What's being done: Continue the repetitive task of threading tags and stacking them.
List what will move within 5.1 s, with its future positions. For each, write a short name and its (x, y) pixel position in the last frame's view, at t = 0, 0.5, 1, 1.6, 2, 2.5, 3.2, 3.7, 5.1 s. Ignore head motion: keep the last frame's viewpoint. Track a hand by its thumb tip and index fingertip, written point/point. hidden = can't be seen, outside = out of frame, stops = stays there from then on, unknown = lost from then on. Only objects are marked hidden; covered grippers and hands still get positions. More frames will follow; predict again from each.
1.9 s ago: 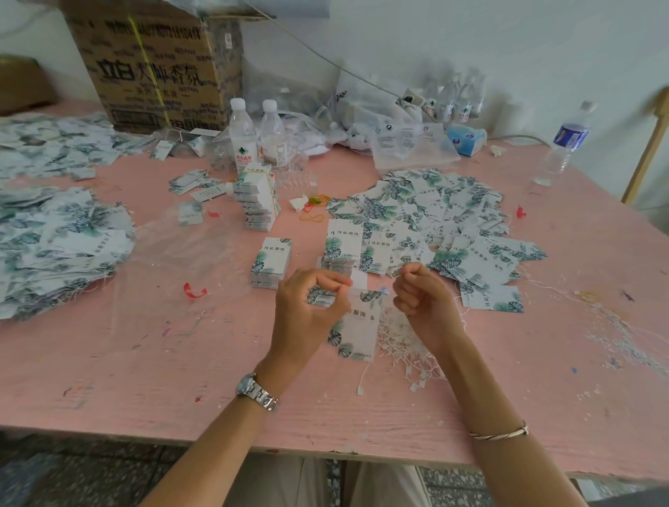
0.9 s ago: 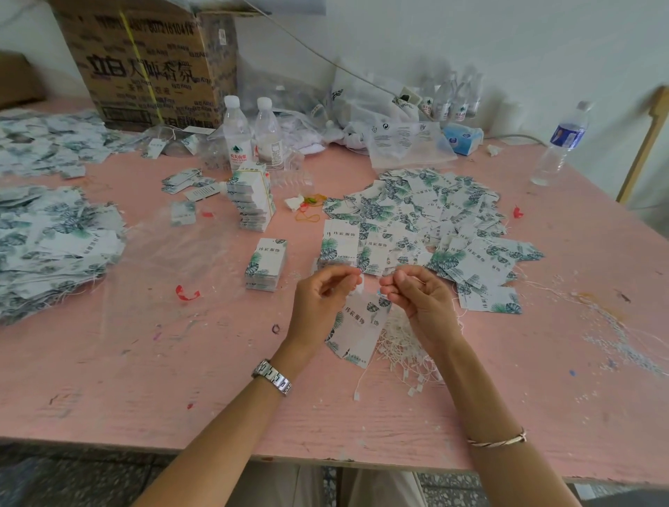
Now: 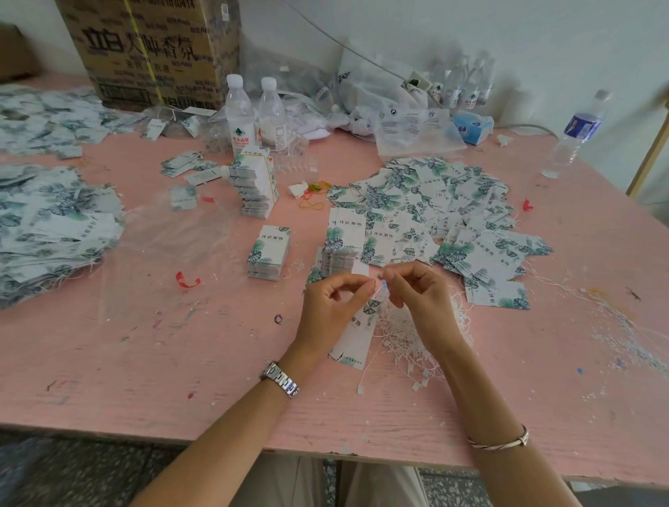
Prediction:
pair of leaf-print paper tags: (358, 333) (359, 337) (355, 343) (355, 345) (354, 346) (352, 346) (366, 324) (360, 303) (447, 232)
white tag string: (379, 287) (381, 291) (381, 295) (379, 300) (374, 300) (375, 296) (391, 272) (387, 266) hidden
left hand: (373, 286)/(373, 280) (374, 290)/(374, 286) (376, 292)/(375, 287) (375, 298)/(371, 295) (373, 300)/(370, 296) (374, 294)/(373, 290) (358, 294)/(364, 284) (352, 279)/(350, 265) (348, 273)/(346, 263)
right hand: (385, 273)/(384, 280) (388, 278)/(386, 274) (386, 280)/(380, 281) (377, 287)/(374, 295) (374, 292)/(371, 298) (376, 285)/(372, 292) (401, 252)/(397, 252) (397, 260)/(392, 264) (463, 237)/(465, 231)

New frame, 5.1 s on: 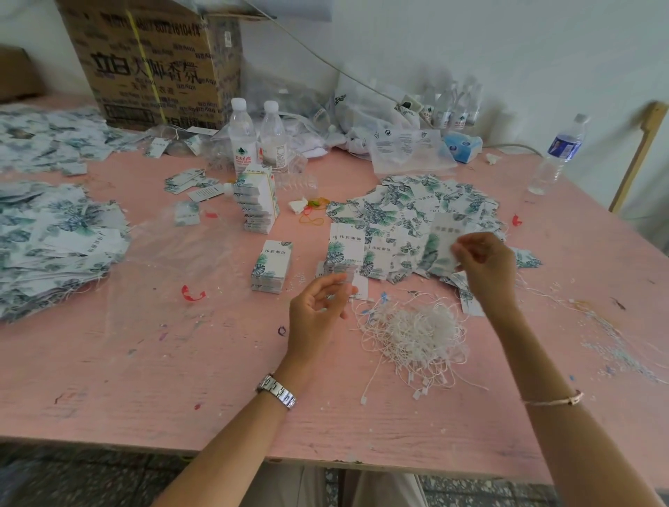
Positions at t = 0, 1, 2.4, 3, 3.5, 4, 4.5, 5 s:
white tag string: hidden (357, 298) (353, 295) (384, 280) (404, 252) (400, 258) (396, 264) (397, 267)
left hand: (349, 285)/(347, 276) (349, 286)/(349, 282) (356, 293)/(357, 296) (376, 305)/(375, 303) (375, 306)/(371, 308) (341, 225)/(324, 231) (340, 239)/(325, 248) (328, 234)/(324, 254)
right hand: (457, 250)/(459, 245) (359, 298)/(357, 295) (355, 286)/(355, 289) (386, 247)/(383, 255) (431, 199)/(431, 201) (401, 247)/(407, 257) (397, 257)/(402, 267) (402, 260)/(400, 268)

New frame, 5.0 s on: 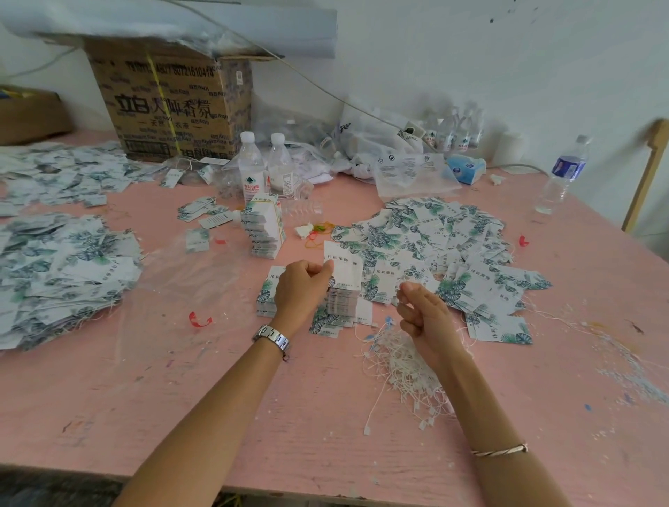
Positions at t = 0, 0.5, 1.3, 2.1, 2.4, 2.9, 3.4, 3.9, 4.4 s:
long leaf-print paper tag: (343, 266) (364, 305) (359, 323) (351, 324) (358, 320) (362, 324) (353, 327) stops
short leaf-print paper tag: (272, 284) (272, 284) (278, 284) (327, 305) (331, 305) (341, 313) (352, 323) stops
white tag string: (399, 293) (386, 301) (374, 312) (367, 315) (375, 310) (375, 311) (369, 316) stops
left hand: (331, 260)/(327, 280) (354, 303)/(351, 321) (275, 275)/(257, 282) (321, 299)/(320, 303) (322, 297)/(322, 306) (327, 304)/(328, 316) (339, 314)/(339, 324) stops
right hand: (404, 285)/(403, 294) (388, 297)/(380, 295) (377, 309)/(372, 308) (370, 313)/(366, 308) (376, 308)/(374, 304) (375, 309)/(374, 304) (365, 312)/(365, 310) stops

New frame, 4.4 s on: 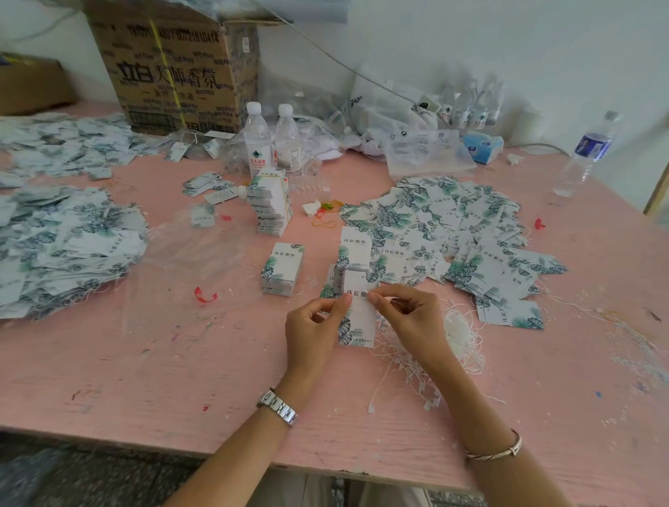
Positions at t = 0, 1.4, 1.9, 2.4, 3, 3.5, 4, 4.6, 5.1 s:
long leaf-print paper tag: (359, 309) (374, 323) (376, 327) (375, 329) (376, 342) (366, 347) (365, 352) (381, 324) (381, 322)
short leaf-print paper tag: (358, 305) (375, 317) (377, 321) (376, 323) (376, 338) (366, 342) (365, 346) (359, 330) (361, 323)
white tag string: (372, 298) (389, 282) (387, 284) (385, 285) (388, 298) (380, 306) (378, 308) (391, 291) (379, 296)
left hand: (347, 294)/(346, 305) (365, 307)/(368, 314) (369, 310)/(374, 316) (370, 313)/(373, 327) (379, 315)/(378, 326) (372, 309)/(370, 295) (370, 311)/(369, 306) (352, 303)/(348, 308) (348, 284)/(347, 289)
right hand: (371, 292)/(368, 289) (388, 286)/(373, 276) (389, 293)/(376, 283) (389, 292)/(379, 282) (388, 296)/(382, 296) (378, 305)/(375, 299) (376, 309)/(369, 300) (417, 280)/(418, 276) (413, 280)/(403, 267)

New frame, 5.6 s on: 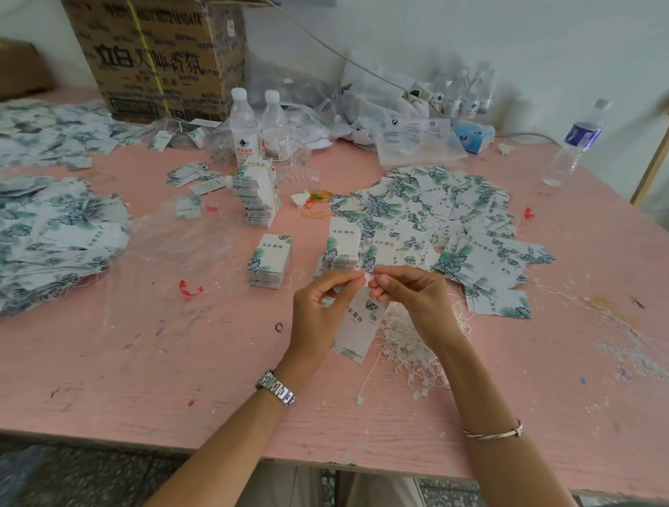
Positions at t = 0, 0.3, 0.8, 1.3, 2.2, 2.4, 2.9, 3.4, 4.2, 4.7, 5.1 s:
long leaf-print paper tag: (360, 326) (357, 328) (349, 341) (350, 343) (348, 350) (348, 350) (347, 349) (350, 346) (353, 310) (350, 304) (346, 301)
short leaf-print paper tag: (358, 321) (356, 323) (349, 336) (350, 338) (349, 344) (349, 345) (350, 344) (352, 340) (340, 300) (344, 296) (343, 295)
white tag string: (368, 281) (365, 282) (365, 293) (366, 295) (366, 305) (365, 306) (367, 302) (379, 294) (373, 276) hidden hidden
left hand: (359, 282)/(361, 268) (356, 285)/(358, 273) (357, 288)/(357, 285) (357, 291)/(360, 286) (364, 303)/(362, 302) (365, 305)/(362, 304) (366, 299)/(361, 297) (348, 300)/(360, 300) (331, 281)/(331, 271) (326, 279)/(322, 270) (327, 279)/(320, 265)
right hand: (382, 280)/(375, 268) (380, 279)/(373, 271) (372, 283)/(368, 278) (367, 289)/(367, 282) (364, 305)/(365, 300) (364, 306)/(366, 303) (368, 298)/(367, 295) (387, 282)/(386, 278) (385, 268)/(379, 282) (353, 296)/(352, 307) (356, 296)/(349, 305)

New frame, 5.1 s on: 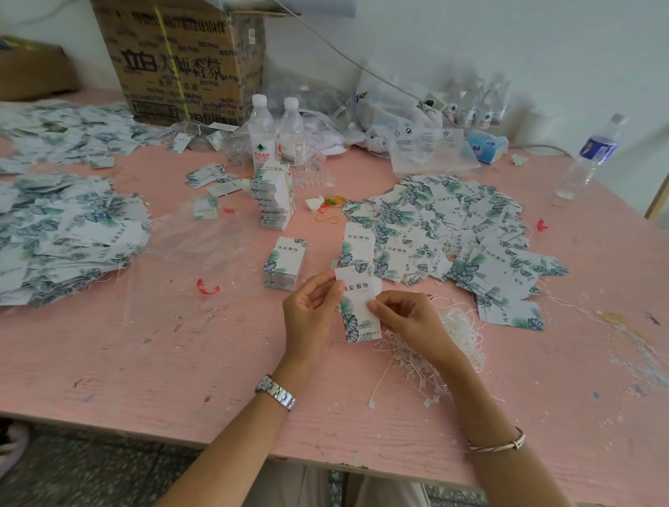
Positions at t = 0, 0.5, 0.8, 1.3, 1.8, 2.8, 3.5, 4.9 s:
long leaf-print paper tag: (361, 305) (389, 274) (480, 233) hidden hidden hidden hidden hidden
short leaf-print paper tag: (358, 299) (390, 270) (481, 229) hidden hidden hidden hidden hidden
white tag string: hidden hidden hidden hidden (398, 300) (377, 299) (393, 277) (373, 302)
left hand: (342, 283)/(336, 269) (339, 281)/(339, 271) (343, 283)/(345, 275) (349, 287)/(352, 279) (351, 289)/(353, 283) (382, 301)/(383, 300) (353, 282)/(360, 288) (369, 294)/(373, 302)
right hand: (370, 301)/(363, 310) (404, 276)/(398, 290) (492, 240)/(482, 249) (514, 271)/(516, 283) (402, 294)/(400, 295) (380, 295)/(376, 296) (429, 265)/(427, 286) (374, 299)/(376, 303)

